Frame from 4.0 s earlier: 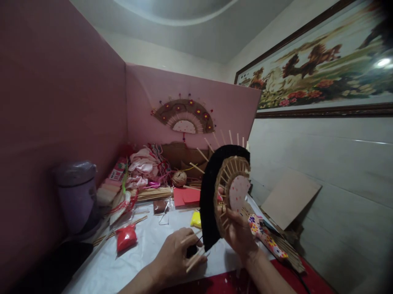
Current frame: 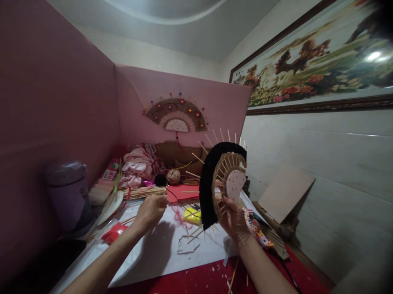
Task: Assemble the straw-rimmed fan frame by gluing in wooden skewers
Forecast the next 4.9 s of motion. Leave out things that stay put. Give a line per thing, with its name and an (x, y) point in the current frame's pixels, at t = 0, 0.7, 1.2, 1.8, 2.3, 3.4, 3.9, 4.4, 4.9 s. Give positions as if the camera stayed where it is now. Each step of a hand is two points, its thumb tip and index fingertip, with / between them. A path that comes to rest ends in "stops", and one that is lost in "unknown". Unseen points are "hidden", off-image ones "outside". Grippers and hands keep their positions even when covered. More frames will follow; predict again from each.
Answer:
straw-rimmed fan frame with black band: (223, 180) (223, 180) (222, 181) (226, 180) (200, 189) (206, 178) (206, 176) (200, 180) (191, 182)
black yarn strand: (173, 194) (171, 192) (180, 221) stops
left hand: (161, 205)/(168, 201) (143, 174)/(143, 174) unknown
right hand: (222, 197)/(219, 183) (221, 198)/(220, 183) (219, 198)/(218, 183) (205, 199)/(202, 199) (206, 199)/(206, 212) (200, 203)/(208, 219) (203, 202)/(211, 222) (191, 208)/(197, 219) (185, 214)/(184, 226)

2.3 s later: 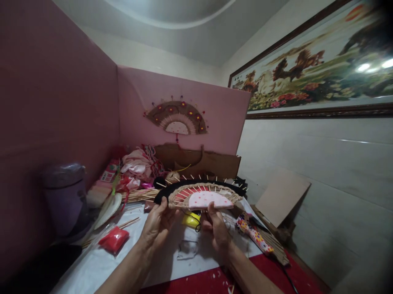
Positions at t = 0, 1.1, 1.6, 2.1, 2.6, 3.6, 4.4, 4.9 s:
straw-rimmed fan frame with black band: (201, 193) (207, 181) (207, 180) (201, 183) (192, 185) (175, 179) (178, 180) (179, 181)
left hand: (168, 198)/(169, 199) (172, 198)/(172, 199) (173, 199)/(172, 199) (189, 212)/(187, 199) (185, 209)/(186, 206) (170, 197)/(169, 191) (171, 200)/(172, 192) (173, 202)/(173, 194)
right hand: (207, 203)/(207, 217) (202, 207)/(210, 224) (205, 206)/(212, 227) (193, 213)/(198, 224) (186, 219)/(185, 231) (216, 201)/(212, 206) (215, 198)/(215, 200) (219, 197)/(218, 198)

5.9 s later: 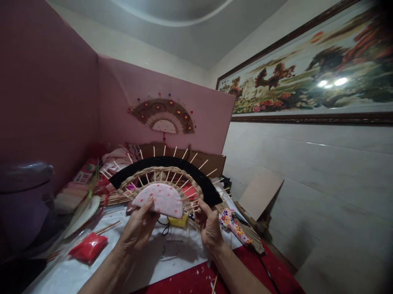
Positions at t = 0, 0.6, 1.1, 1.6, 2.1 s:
straw-rimmed fan frame with black band: (161, 179) (160, 179) (161, 180) (156, 178) (171, 185)
left hand: (154, 200)/(153, 195) (152, 199)/(151, 194) (154, 199)/(154, 195) (148, 197)/(147, 192) (163, 207)/(164, 205)
right hand: (199, 199)/(199, 201) (200, 199)/(200, 201) (197, 200)/(197, 203) (203, 200)/(193, 216) (179, 214)/(175, 218)

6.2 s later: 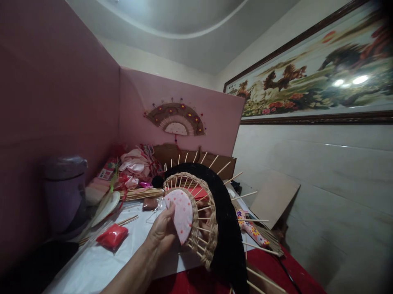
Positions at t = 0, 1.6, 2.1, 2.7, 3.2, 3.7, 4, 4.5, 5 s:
straw-rimmed fan frame with black band: (203, 212) (193, 214) (188, 209) (176, 201) (170, 195) (166, 190) (167, 188) (164, 187) (168, 190)
left hand: (178, 202)/(184, 201) (178, 199)/(186, 200) (172, 196)/(175, 193) (161, 193)/(166, 191) (155, 191)/(159, 188) (151, 189)/(153, 185) (152, 188)/(154, 185) (149, 189)/(153, 185) (157, 192)/(158, 187)

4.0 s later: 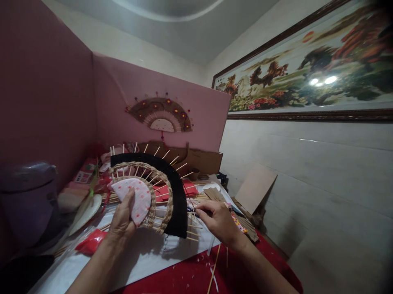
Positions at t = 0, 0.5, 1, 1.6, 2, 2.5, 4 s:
black yarn strand: (193, 206) (193, 209) (193, 215) (195, 214) (196, 219) (190, 225) (187, 226)
right hand: (198, 209)/(194, 216) (203, 219)/(196, 219) (198, 224)/(191, 223) (203, 227)/(199, 228) (203, 235)/(196, 236) (197, 246)/(189, 242) (193, 240)/(185, 238)

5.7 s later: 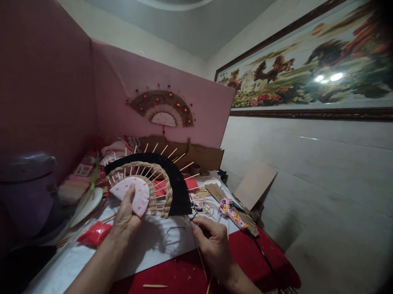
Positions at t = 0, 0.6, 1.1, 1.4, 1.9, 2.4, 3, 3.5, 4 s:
straw-rimmed fan frame with black band: (150, 181) (153, 180) (156, 183) (154, 184) (153, 183) (152, 181) (154, 184) (156, 188) (156, 189)
black yarn strand: (194, 215) (191, 213) (187, 215) (182, 224) (185, 221) (185, 218) (191, 221) hidden hidden
left hand: (137, 187)/(140, 183) (153, 191)/(153, 186) (164, 197)/(168, 192) (175, 203)/(177, 192) (173, 202)/(174, 192) (173, 201)/(173, 189) (175, 204)/(174, 190) (175, 207)/(174, 194) (175, 206)/(178, 197)
right hand: (194, 224)/(188, 229) (191, 219)/(184, 224) (191, 221)/(187, 228) (186, 226)/(183, 233) (188, 224)/(184, 234) (188, 224)/(184, 233) (193, 225)/(188, 235) (196, 232)/(187, 238) unknown

